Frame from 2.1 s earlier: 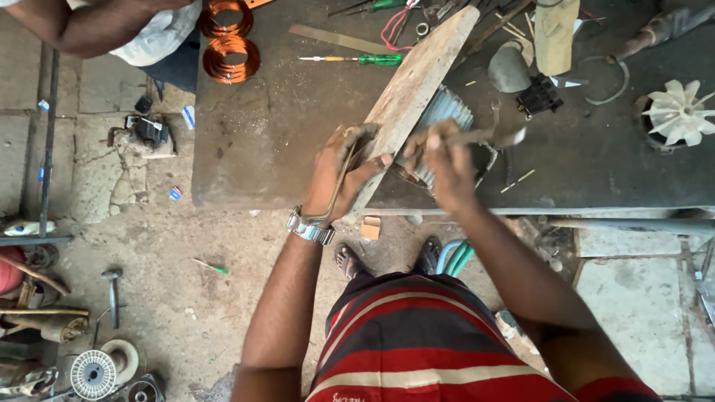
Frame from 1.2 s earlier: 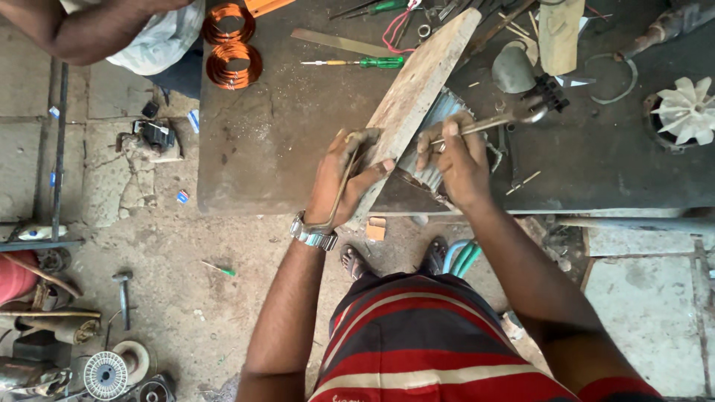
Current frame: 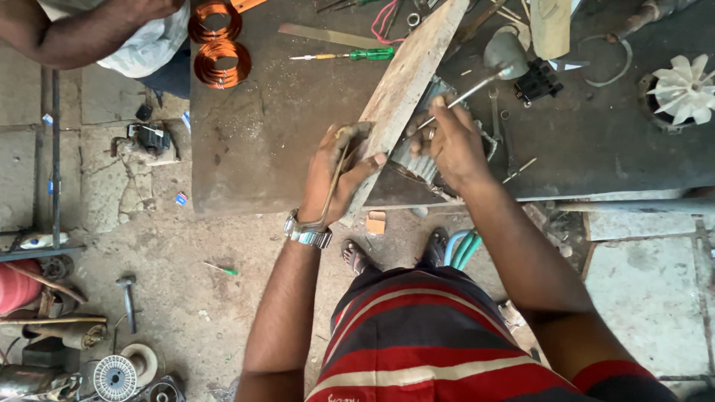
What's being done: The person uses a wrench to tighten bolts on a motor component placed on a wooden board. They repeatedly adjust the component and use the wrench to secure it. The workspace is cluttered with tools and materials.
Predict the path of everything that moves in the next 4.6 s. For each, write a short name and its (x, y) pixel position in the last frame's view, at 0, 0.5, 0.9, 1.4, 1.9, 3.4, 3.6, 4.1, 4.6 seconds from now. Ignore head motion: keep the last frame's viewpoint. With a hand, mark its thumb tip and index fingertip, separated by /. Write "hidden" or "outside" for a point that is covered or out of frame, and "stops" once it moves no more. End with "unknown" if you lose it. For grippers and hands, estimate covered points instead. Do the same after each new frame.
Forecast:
large open-ended steel wrench: (460, 98) (414, 213) (454, 186) (462, 95) (415, 218) (477, 113) (463, 95) (452, 83) (452, 87)
right hand: (443, 99)/(433, 109) (393, 201)/(397, 196) (433, 165)/(434, 163) (448, 93)/(437, 97) (393, 196)/(402, 198) (452, 116)/(438, 123) (444, 96)/(430, 106) (424, 94)/(416, 114) (420, 102)/(416, 120)

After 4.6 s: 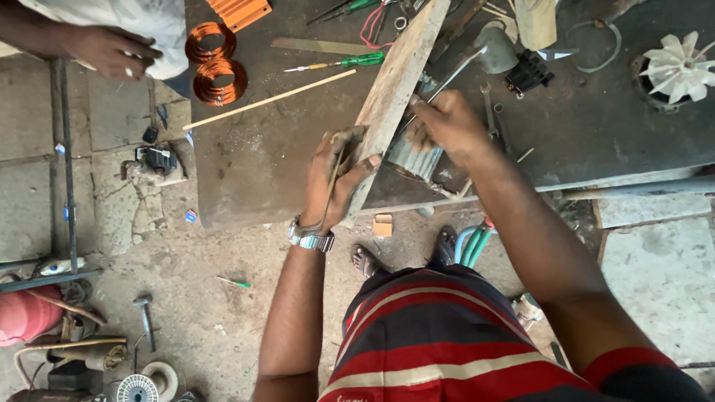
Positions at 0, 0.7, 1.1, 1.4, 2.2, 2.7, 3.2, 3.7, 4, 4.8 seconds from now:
large open-ended steel wrench: (442, 85) (400, 213) (467, 138) (459, 106) (416, 219) (471, 107) (449, 92) (443, 118) (467, 163) (431, 176)
right hand: (413, 102)/(410, 121) (384, 193)/(388, 179) (438, 143)/(423, 147) (438, 107)/(420, 123) (397, 196)/(395, 181) (458, 103)/(434, 124) (434, 89)/(419, 113) (423, 123)/(410, 134) (446, 154)/(433, 156) (405, 160)/(400, 156)

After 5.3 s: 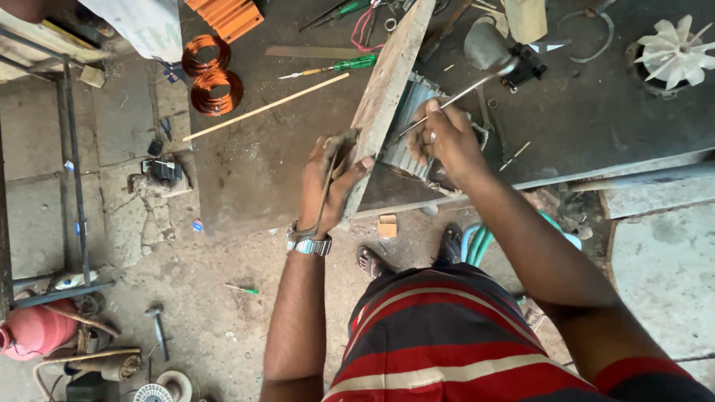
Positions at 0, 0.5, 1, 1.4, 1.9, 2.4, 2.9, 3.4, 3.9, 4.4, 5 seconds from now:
large open-ended steel wrench: (456, 98) (436, 94) (415, 207) (421, 219) (458, 111) (443, 94) (442, 94) (401, 216) (441, 94) (426, 199) (444, 93)
right hand: (434, 104)/(421, 119) (411, 109)/(404, 126) (399, 204)/(397, 193) (404, 214)/(402, 206) (453, 106)/(429, 122) (435, 86)/(417, 110) (432, 88)/(413, 114) (389, 184)/(396, 171) (430, 93)/(415, 115) (405, 176)/(406, 167) (432, 90)/(417, 112)

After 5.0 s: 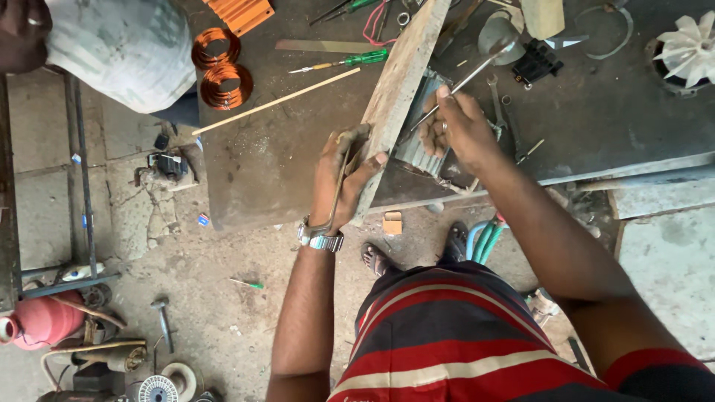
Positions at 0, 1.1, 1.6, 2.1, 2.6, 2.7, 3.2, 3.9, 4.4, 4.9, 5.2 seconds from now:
large open-ended steel wrench: (456, 89) (467, 103) (443, 194) (459, 100) (453, 140) (440, 174) (423, 222) (454, 98) (474, 173) (456, 93) (421, 210)
right hand: (444, 87)/(428, 108) (445, 108)/(432, 123) (423, 177)/(419, 174) (446, 96)/(431, 115) (416, 145)/(414, 145) (406, 161)/(409, 156) (400, 207)/(396, 198) (435, 107)/(424, 120) (449, 167)/(440, 159) (438, 97)/(431, 104) (410, 203)/(406, 193)

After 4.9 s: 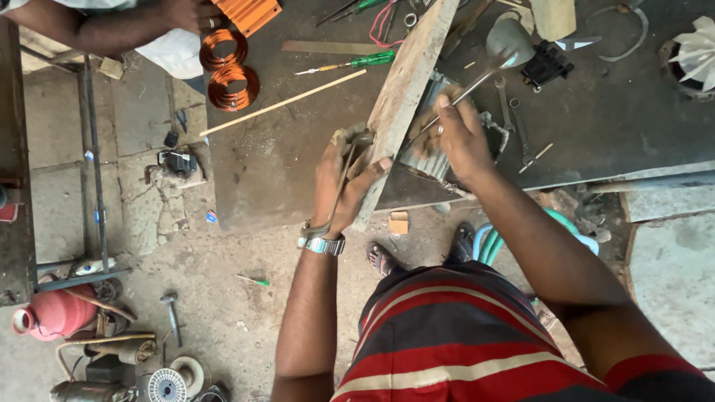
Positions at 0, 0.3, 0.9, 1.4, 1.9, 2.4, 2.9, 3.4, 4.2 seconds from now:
large open-ended steel wrench: (460, 96) (423, 213) (475, 106) (449, 161) (477, 104) (467, 115) (480, 115) (447, 161) (452, 90)
right hand: (442, 100)/(436, 107) (412, 206)/(408, 196) (452, 106)/(442, 115) (415, 151)/(414, 153) (460, 104)/(449, 109) (426, 128)/(420, 132) (446, 117)/(437, 126) (421, 150)/(411, 152) (431, 100)/(423, 107)

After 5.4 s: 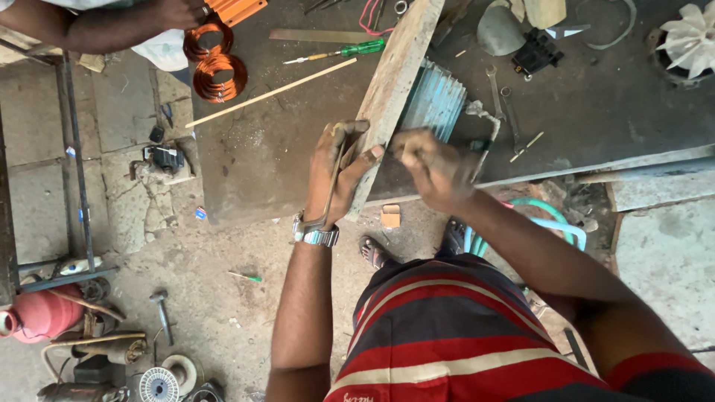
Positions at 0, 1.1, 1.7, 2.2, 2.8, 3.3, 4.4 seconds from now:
large open-ended steel wrench: (438, 163) (433, 166) (460, 144) (466, 146) (451, 87) (447, 184) (413, 197)
right hand: (408, 148)/(404, 145) (402, 157)/(401, 152) (423, 150)/(421, 149) (435, 148)/(440, 141) (431, 101)/(426, 103) (424, 181)/(426, 177) (406, 170)/(404, 162)

